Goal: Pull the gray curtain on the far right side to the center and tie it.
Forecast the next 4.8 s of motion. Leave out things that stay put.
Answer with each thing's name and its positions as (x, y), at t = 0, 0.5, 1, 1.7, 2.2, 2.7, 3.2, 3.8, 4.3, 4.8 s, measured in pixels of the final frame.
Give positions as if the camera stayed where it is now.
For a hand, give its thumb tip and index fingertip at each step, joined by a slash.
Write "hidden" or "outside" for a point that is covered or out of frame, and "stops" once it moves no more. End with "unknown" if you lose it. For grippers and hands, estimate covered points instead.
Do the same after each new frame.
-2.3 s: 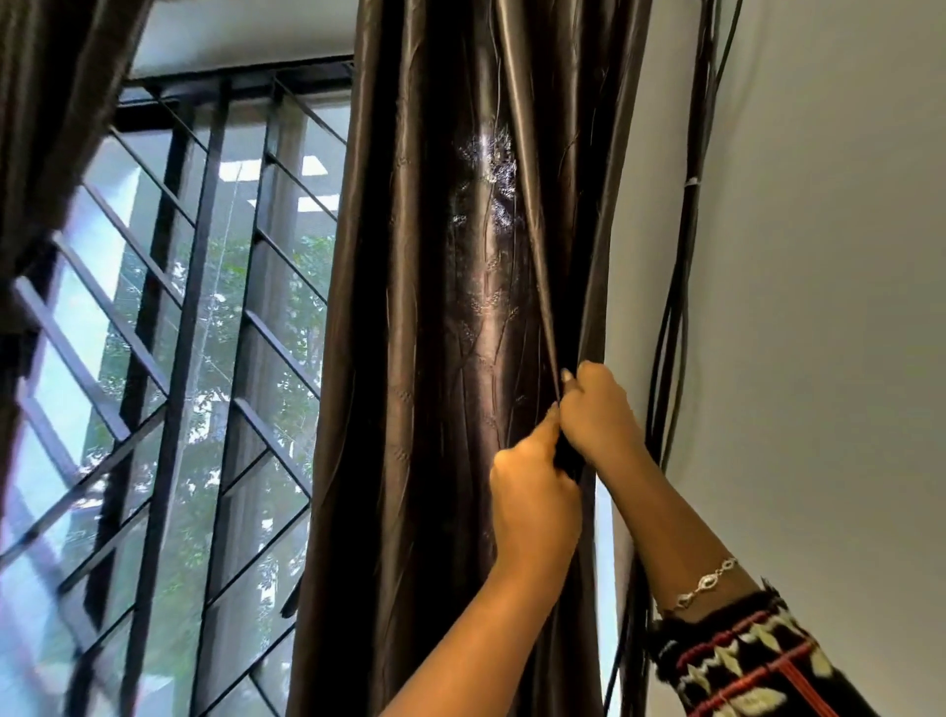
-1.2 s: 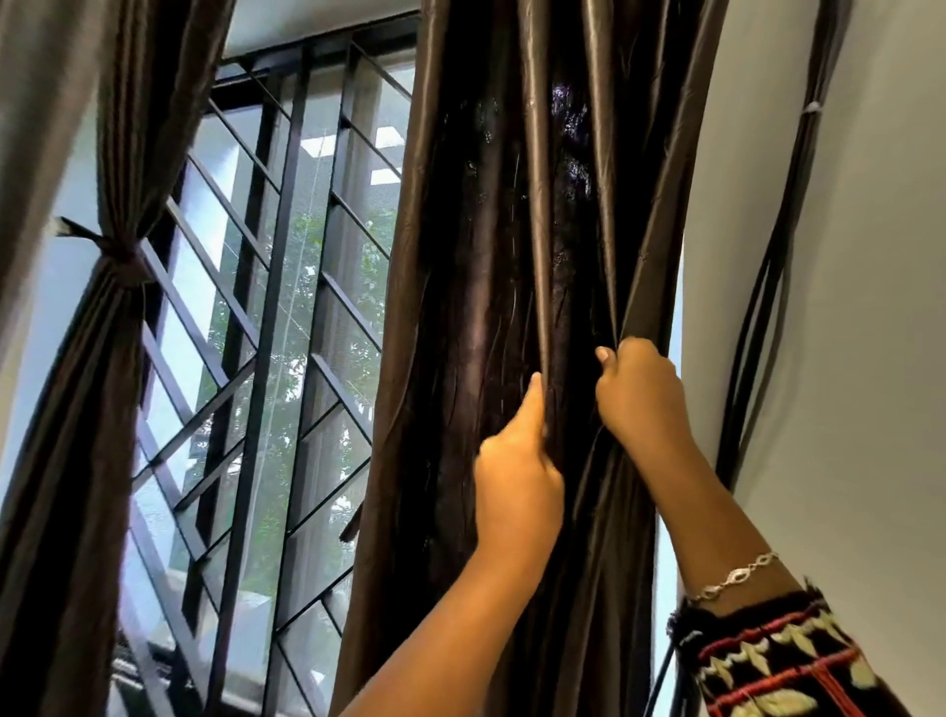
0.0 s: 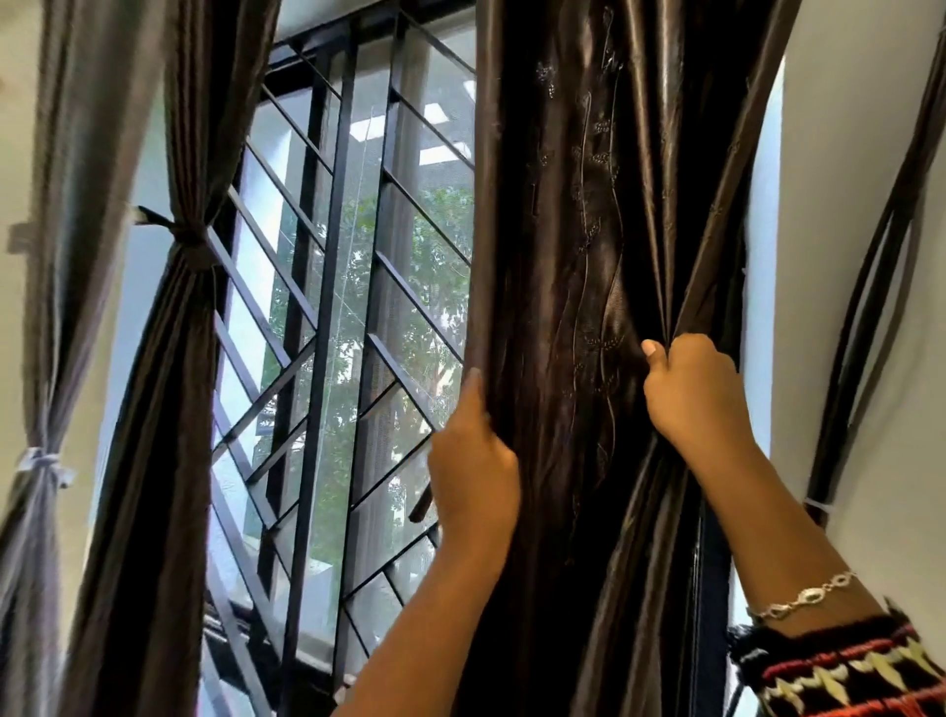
dark gray-brown curtain: (599, 384) (625, 392) (628, 409) (611, 422) (608, 429) (604, 447) (605, 444) (607, 450) (596, 456) (589, 456)
dark fabric curtain tie: (421, 503) (421, 503) (421, 503) (473, 477) (486, 456) (566, 473) (596, 491) (517, 491) (519, 488) (568, 477)
left hand: (483, 428)/(472, 362) (623, 467)/(621, 377) (575, 478)/(550, 452) (535, 440)/(518, 418) (552, 396)/(593, 412) (585, 409)/(553, 381) (594, 439)/(600, 411) (584, 443)/(590, 411) (569, 437)/(592, 415) (578, 439)/(594, 422)
right hand: (652, 337)/(669, 374) (630, 324)/(650, 376) (628, 353)/(655, 391) (631, 361)/(653, 402) (615, 442)/(616, 437) (595, 454)/(602, 448) (575, 508)/(559, 475) (636, 422)/(614, 420) (608, 439)/(611, 421) (603, 489)/(613, 448)

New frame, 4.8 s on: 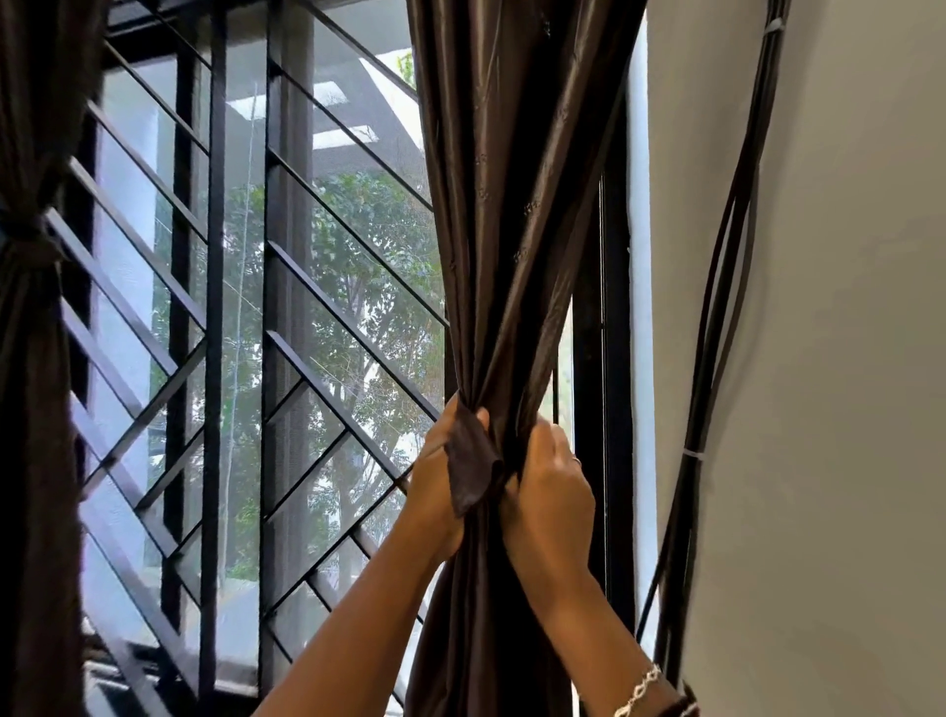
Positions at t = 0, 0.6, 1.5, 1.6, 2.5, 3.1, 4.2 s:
dark gray-brown curtain: (495, 436) (484, 430) (490, 425) (491, 426) (489, 415) (496, 414) (491, 396)
dark fabric curtain tie: (471, 458) (439, 427) (489, 410) (503, 418) (501, 441) (503, 406) (501, 385)
left hand: (483, 421)/(499, 402) (514, 432)/(543, 426) (500, 444)/(461, 368) (510, 450)/(457, 376) (559, 398)/(515, 392) (496, 407)/(497, 388) (491, 419)/(485, 419)
right hand: (511, 466)/(517, 425) (516, 492)/(505, 494) (542, 405)/(516, 377) (495, 451)/(496, 374) (490, 452)/(474, 427) (517, 382)/(513, 386) (495, 350)/(513, 360)

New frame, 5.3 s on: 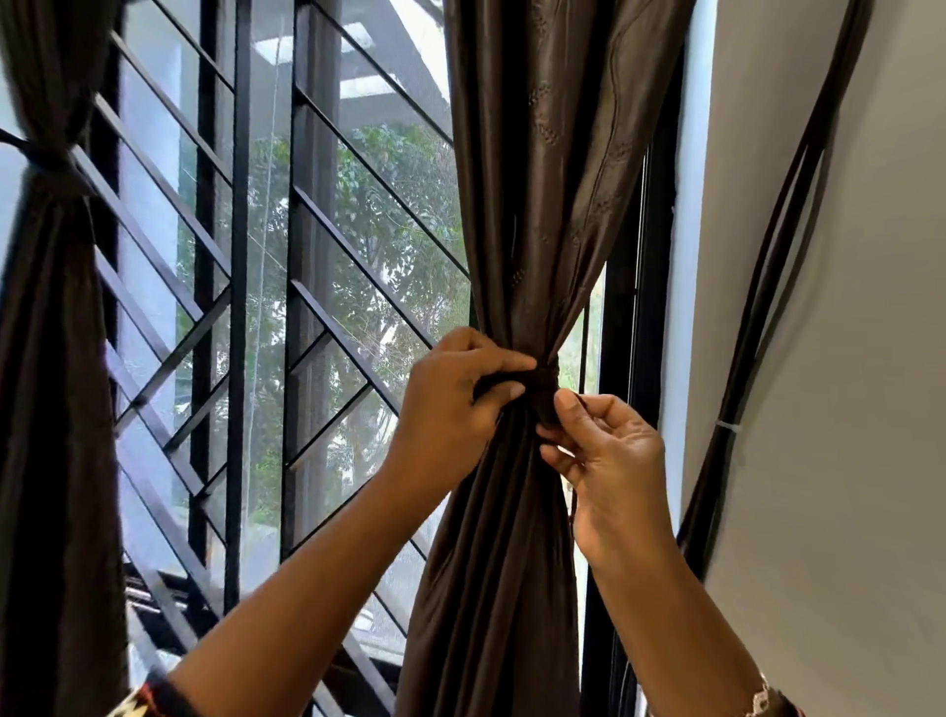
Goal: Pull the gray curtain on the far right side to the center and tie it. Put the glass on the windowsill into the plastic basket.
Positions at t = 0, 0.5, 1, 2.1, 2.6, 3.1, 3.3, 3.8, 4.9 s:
dark gray-brown curtain: (525, 381) (546, 387) (558, 379) (543, 407) outside stops
dark fabric curtain tie: (532, 384) (546, 387) (558, 379) (537, 377) (537, 377) hidden hidden hidden hidden
left hand: (522, 385)/(539, 357) (523, 387)/(526, 370) (513, 372)/(511, 360) (486, 570)/(500, 565) outside/(343, 714) outside outside outside outside
right hand: (558, 391)/(561, 403) (567, 389)/(575, 385) (610, 385)/(616, 382) (527, 512)/(570, 462) outside/(429, 651) outside outside outside outside

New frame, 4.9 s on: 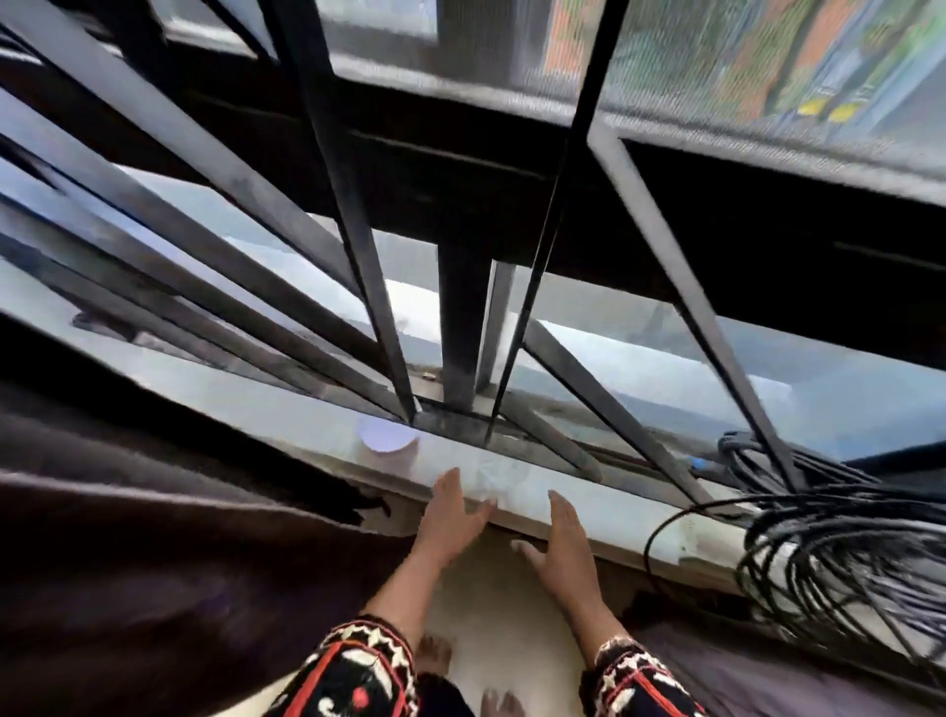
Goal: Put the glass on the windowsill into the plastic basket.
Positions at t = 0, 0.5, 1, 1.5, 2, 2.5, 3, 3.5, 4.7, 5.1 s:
clear cut-pattern glass: (501, 478) (505, 470) (523, 535) (571, 483) (503, 617) outside hidden outside outside outside
left hand: (492, 494)/(455, 461) (508, 484)/(487, 464) (518, 573)/(508, 528) (595, 565)/(559, 472) outside/(469, 674) unknown
right hand: (514, 529)/(554, 479) (489, 488)/(514, 466) (507, 570)/(539, 520) (536, 571)/(616, 464) outside/(543, 647) unknown

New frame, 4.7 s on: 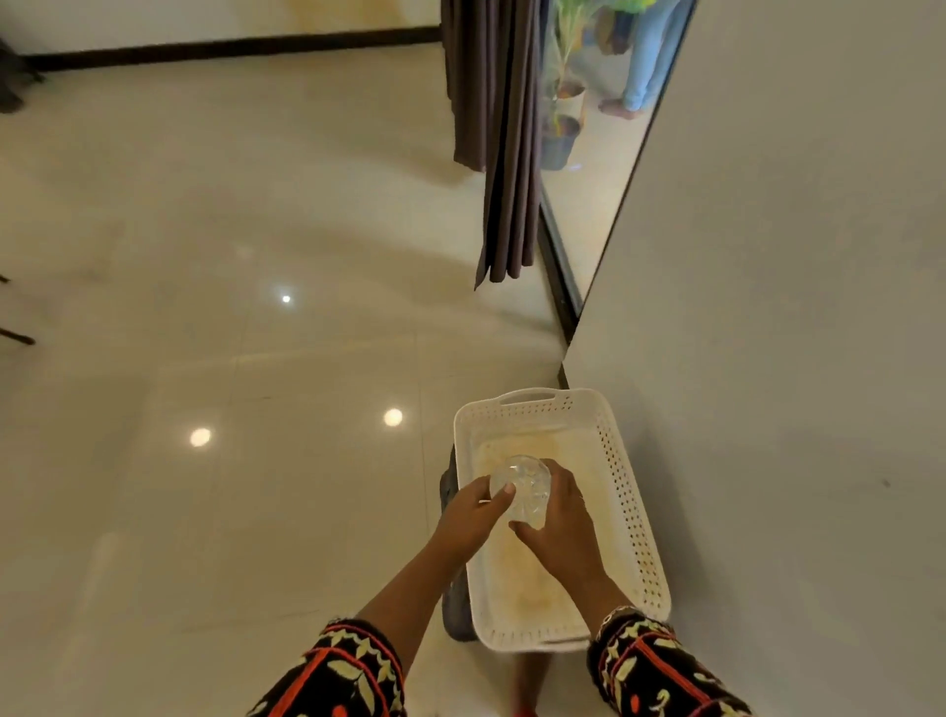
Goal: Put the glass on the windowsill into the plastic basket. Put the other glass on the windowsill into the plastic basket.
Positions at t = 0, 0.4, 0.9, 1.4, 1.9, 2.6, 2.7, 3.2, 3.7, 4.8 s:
clear cut-pattern glass: (522, 489) (502, 450) (506, 448) (511, 455) stops
left hand: (512, 478)/(516, 475) (504, 449)/(499, 445) (518, 458)/(492, 439) (542, 572)/(527, 502) outside unknown
right hand: (510, 519)/(540, 458) (501, 473)/(519, 424) (525, 471)/(534, 417) (541, 576)/(587, 521) outside unknown

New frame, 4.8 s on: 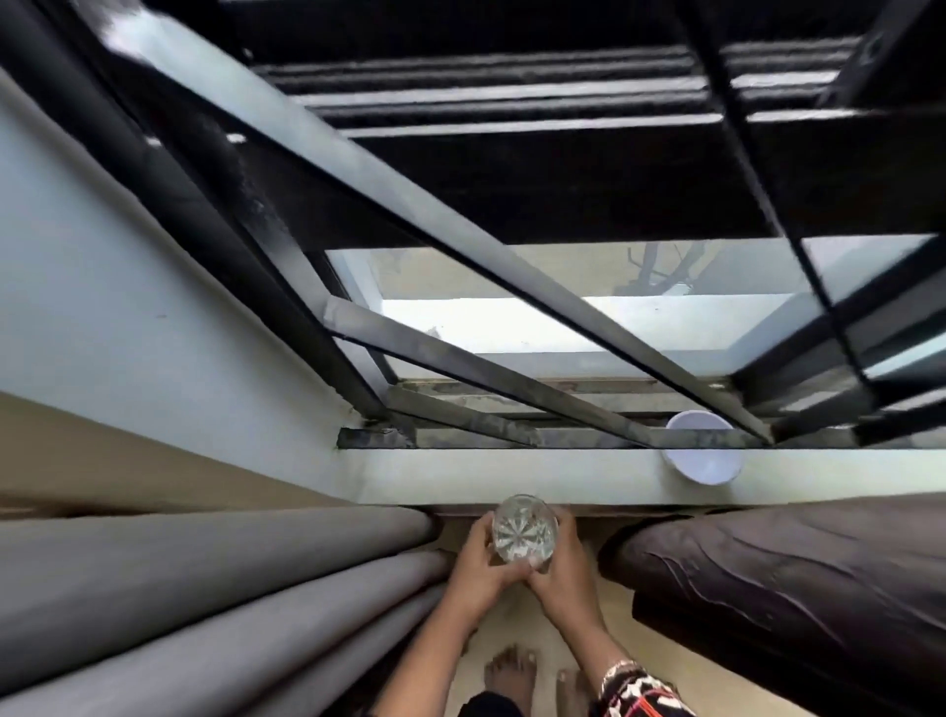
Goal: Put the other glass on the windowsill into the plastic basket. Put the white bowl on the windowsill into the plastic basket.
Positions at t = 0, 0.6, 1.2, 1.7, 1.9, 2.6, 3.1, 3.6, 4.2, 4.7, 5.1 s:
clear cut-pattern glass: (523, 531) (611, 687) hidden hidden hidden outside outside outside outside stops
left hand: (553, 580)/(520, 525) outside/(599, 683) unknown
right hand: (512, 566)/(539, 514) outside/(665, 644) unknown

